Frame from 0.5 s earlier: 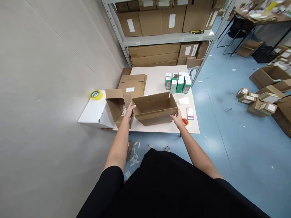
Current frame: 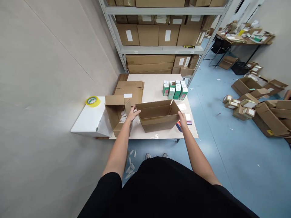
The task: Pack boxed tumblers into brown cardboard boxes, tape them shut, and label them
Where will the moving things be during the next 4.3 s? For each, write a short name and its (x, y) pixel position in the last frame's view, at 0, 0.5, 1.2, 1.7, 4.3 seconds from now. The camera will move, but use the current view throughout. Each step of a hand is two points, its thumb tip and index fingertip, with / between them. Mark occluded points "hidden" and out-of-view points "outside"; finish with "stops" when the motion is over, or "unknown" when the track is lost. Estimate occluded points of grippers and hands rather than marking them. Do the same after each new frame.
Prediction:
blue and orange tape dispenser: (179, 126) (179, 126) (179, 126) (179, 126) (193, 111)
right hand: (178, 113)/(177, 112) (176, 119)/(176, 112) (172, 120)/(173, 119) (172, 119)/(183, 116) (193, 116)/(192, 116)

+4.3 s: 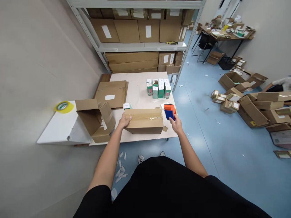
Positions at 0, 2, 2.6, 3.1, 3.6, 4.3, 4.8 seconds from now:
blue and orange tape dispenser: (170, 112) (150, 119) (150, 118) (147, 117) (137, 116) (134, 115) (134, 116)
left hand: (132, 117)/(127, 113) (147, 106)/(145, 112) (145, 105)/(144, 105) (137, 105)/(137, 103) (122, 112)/(122, 114) (126, 116)/(126, 118) (127, 121)/(126, 114)
right hand: (170, 117)/(170, 117) (149, 123)/(147, 118) (149, 123)/(147, 117) (147, 122)/(145, 116) (138, 115)/(141, 115) (134, 112)/(139, 114) (133, 112)/(139, 114)

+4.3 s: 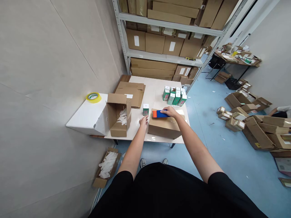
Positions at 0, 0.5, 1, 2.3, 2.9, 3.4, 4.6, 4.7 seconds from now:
brown cardboard box with white label: (165, 124) (165, 124) (165, 124) (168, 124) (170, 125) (171, 124) (159, 134) (157, 133)
blue and orange tape dispenser: (160, 114) (160, 114) (159, 114) (163, 116) (164, 117) (165, 116) (154, 125) (154, 125)
left hand: (149, 114)/(147, 116) (150, 118)/(148, 112) (153, 123)/(154, 112) (156, 123)/(153, 119) (156, 125)/(154, 122) (150, 128)/(149, 131) (143, 133)/(141, 132) unknown
right hand: (160, 111)/(162, 114) (160, 111)/(163, 114) (160, 112)/(164, 114) (164, 113)/(167, 115) (164, 115)/(167, 116) (166, 114)/(169, 115) (155, 123)/(158, 125) (156, 123)/(159, 124)

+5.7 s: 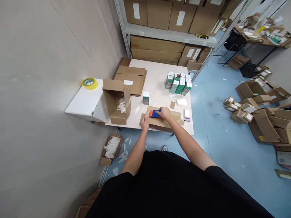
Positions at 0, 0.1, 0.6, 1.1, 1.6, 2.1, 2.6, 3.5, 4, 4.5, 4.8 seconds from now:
brown cardboard box with white label: (162, 119) (163, 119) (163, 118) (162, 118) (161, 119) (160, 118) (159, 118) (162, 118) (161, 118) (168, 110) (165, 116)
blue and orange tape dispenser: (155, 114) (155, 114) (161, 115) (193, 122) (186, 127) (189, 125) (193, 126) (190, 130) stops
left hand: (145, 116)/(146, 116) (145, 114)/(146, 116) (147, 111)/(148, 113) (147, 110)/(146, 113) (146, 110)/(145, 113) (146, 110)/(145, 113) (146, 110)/(144, 112) (153, 113)/(149, 113) (148, 108)/(145, 111) (151, 106)/(151, 103) (152, 119)/(150, 114)
right hand: (156, 112)/(160, 112) (156, 112)/(160, 112) (161, 112)/(165, 113) (193, 120)/(197, 121) (186, 125)/(187, 125) (189, 128)/(189, 127) (190, 126)/(190, 124) (175, 118)/(176, 120) (178, 119)/(178, 121) (188, 118)/(188, 116) (178, 128)/(178, 126)

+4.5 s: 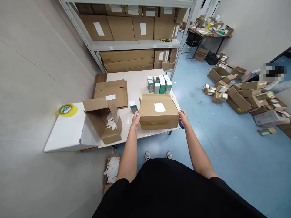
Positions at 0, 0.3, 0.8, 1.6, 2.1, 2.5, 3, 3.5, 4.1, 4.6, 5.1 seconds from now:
brown cardboard box with white label: (159, 111) (158, 118) (159, 116) (157, 115) (156, 118) (156, 117) (157, 117) (157, 121) (156, 126) (135, 149) (118, 161)
left hand: (142, 113)/(140, 110) (146, 125)/(143, 121) (147, 124)/(144, 118) (139, 114)/(137, 107) (147, 129)/(144, 120) (146, 125)/(146, 124) (147, 131)/(147, 129) (150, 137)/(149, 136) (148, 144)/(148, 143) (130, 175)/(129, 173) (112, 192)/(112, 191)
right hand: (178, 113)/(178, 111) (172, 125)/(172, 123) (178, 114)/(174, 115) (176, 107)/(175, 105) (165, 122)/(170, 111) (164, 121)/(169, 112) (163, 113)/(164, 103) (159, 113)/(159, 108) (156, 114)/(155, 109) (127, 130)/(124, 123) (114, 132)/(111, 128)

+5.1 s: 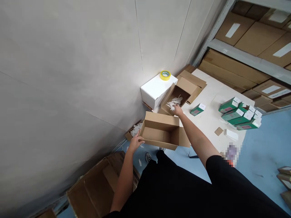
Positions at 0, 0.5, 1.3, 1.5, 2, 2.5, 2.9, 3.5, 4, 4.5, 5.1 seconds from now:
brown cardboard box with white label: (161, 131) (157, 125) (160, 127) (161, 127) (176, 136) (215, 141) (228, 144) (228, 129) (225, 128) stops
bunch of white packing material: hidden hidden (173, 104) (175, 104) (177, 137) (216, 134) stops
green and white tumbler box: (197, 110) (197, 110) (197, 110) (197, 110) (197, 110) (197, 110) (197, 110) (197, 110) (198, 107) (194, 106) (208, 97)
left hand: (144, 142)/(144, 141) (142, 136)/(141, 136) unknown

